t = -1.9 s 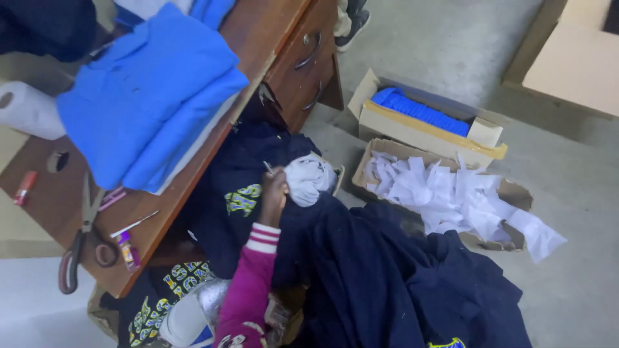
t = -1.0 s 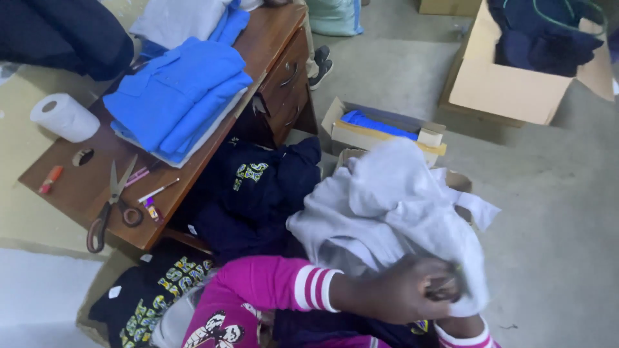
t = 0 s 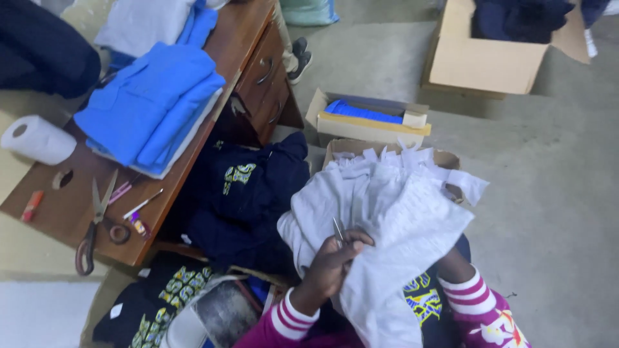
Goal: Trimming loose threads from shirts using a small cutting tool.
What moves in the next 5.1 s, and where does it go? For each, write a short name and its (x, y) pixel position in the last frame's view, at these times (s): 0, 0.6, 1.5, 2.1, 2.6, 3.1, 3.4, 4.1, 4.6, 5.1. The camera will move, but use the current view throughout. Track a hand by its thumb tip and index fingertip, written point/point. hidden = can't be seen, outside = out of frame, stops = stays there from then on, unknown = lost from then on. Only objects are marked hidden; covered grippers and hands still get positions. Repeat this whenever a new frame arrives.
light grey shirt with round embroidered logo: (372, 237) (397, 248) (372, 236) (367, 233) (374, 228) (373, 223) stops
small metal thread snips: (339, 233) hidden hidden hidden hidden (393, 271) (394, 267) (399, 272) (400, 271) (403, 268)
left hand: (358, 247)/(363, 240) (367, 304)/(380, 302) (392, 295)/(403, 270) (300, 234)/(309, 203) (319, 212)/(311, 185) (392, 277)/(394, 255) (391, 273)/(392, 254) (394, 279)/(400, 262) (393, 277)/(399, 258) (393, 271)/(402, 263)
right hand: (425, 288)/(411, 284) (442, 335)/(437, 337) (456, 270)/(471, 259) (443, 278)/(427, 252) (412, 276)/(414, 255) (424, 287)/(422, 267) (420, 280)/(415, 268) (428, 275)/(421, 260) stops

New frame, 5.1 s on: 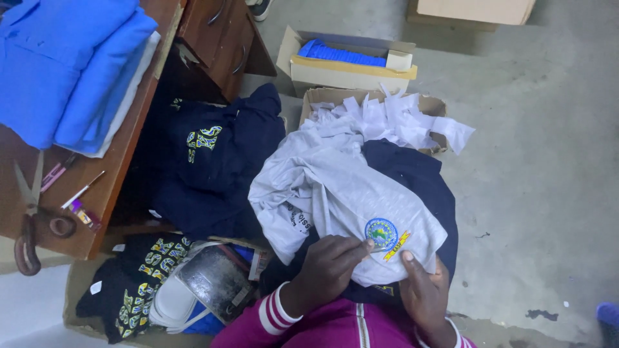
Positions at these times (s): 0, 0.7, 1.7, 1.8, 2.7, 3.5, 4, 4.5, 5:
small metal thread snips: (373, 248) (382, 257) (359, 244) (361, 243) (362, 246) (363, 245) stops
left hand: (364, 254)/(372, 244) (378, 266)/(377, 246) (355, 250)/(355, 235) (356, 249)/(356, 235) (370, 256)/(365, 229) (355, 240)/(363, 239) (349, 238)/(346, 211) (360, 246)/(365, 224) (361, 248)/(368, 229)
right hand: (404, 252)/(395, 235) (404, 253)/(398, 237) (414, 256)/(395, 225) (415, 258)/(397, 228) (390, 285)/(403, 265) (393, 282)/(406, 262) (397, 273)/(410, 251) (399, 273)/(403, 262) (393, 282)/(410, 267)

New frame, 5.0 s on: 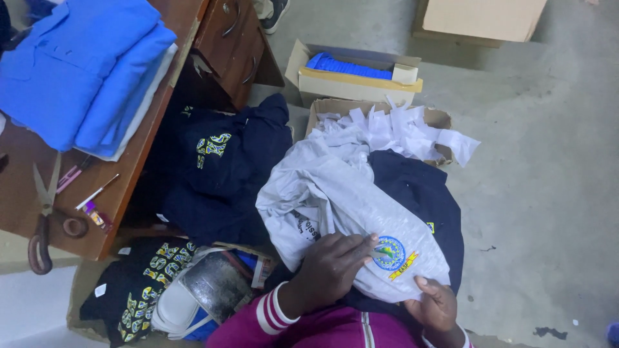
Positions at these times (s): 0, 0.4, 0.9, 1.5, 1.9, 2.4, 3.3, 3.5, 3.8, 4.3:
right hand: (398, 294)/(416, 280) (401, 297)/(415, 283) (413, 288)/(415, 273) (406, 297)/(420, 286) (404, 297)/(419, 288) (406, 299)/(420, 285) (404, 299)/(416, 288) (407, 302)/(417, 292) (408, 304)/(414, 289) (412, 302)/(416, 287)

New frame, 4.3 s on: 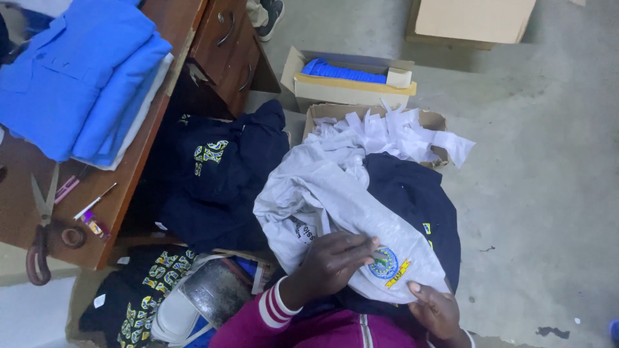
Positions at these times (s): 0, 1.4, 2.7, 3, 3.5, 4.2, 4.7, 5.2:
small metal thread snips: (377, 255) (395, 261) hidden (391, 267) (393, 266) (383, 260) (381, 260) (377, 261)
left hand: (372, 258)/(377, 245) (381, 263)/(391, 253) (386, 289)/(393, 274) (386, 274)/(386, 257) (386, 274)/(386, 256) (374, 265)/(375, 249) stops
right hand: (411, 302)/(414, 287) (409, 266)/(409, 241) (422, 253)/(411, 233) (413, 257)/(403, 246) (415, 254)/(402, 241) (405, 277)/(408, 260) (410, 272)/(400, 260) (404, 287)/(406, 271)

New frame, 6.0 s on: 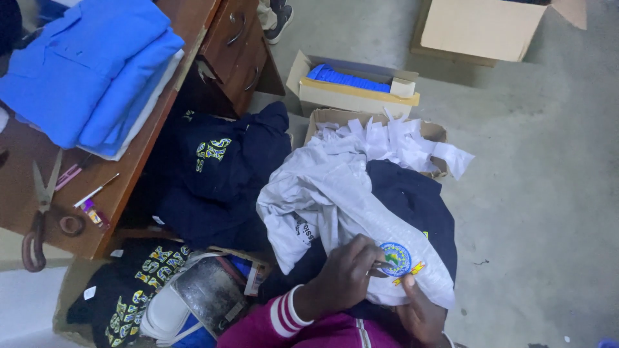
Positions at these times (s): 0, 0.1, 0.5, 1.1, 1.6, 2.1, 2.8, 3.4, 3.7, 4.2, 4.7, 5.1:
small metal thread snips: (380, 264) (381, 264) (382, 264) (369, 246) (372, 254) (372, 251) (371, 255) stops
left hand: (377, 263)/(379, 262) (377, 266)/(374, 269) (372, 267)/(379, 243) (351, 256)/(378, 245) (368, 263)/(376, 251) (372, 256)/(372, 248) (376, 258)/(375, 248) (371, 266)/(371, 253) stops
right hand: (407, 276)/(395, 251) (414, 273)/(410, 252) (416, 270)/(408, 252) (413, 279)/(413, 261) (410, 281)/(411, 262) (413, 270)/(409, 249) stops

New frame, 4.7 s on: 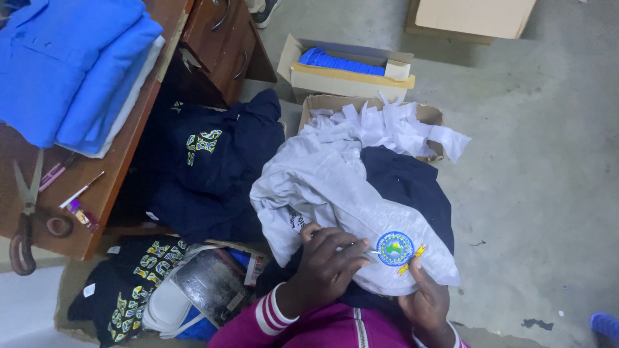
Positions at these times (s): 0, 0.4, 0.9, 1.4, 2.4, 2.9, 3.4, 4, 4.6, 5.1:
right hand: (416, 257)/(409, 237) (414, 258)/(410, 235) (397, 273)/(410, 259) (410, 261)/(407, 244) (410, 260)/(408, 242) (407, 259)/(404, 239) (407, 261)/(404, 242) (394, 272)/(405, 256) (405, 263)/(404, 241) (393, 273)/(401, 261)

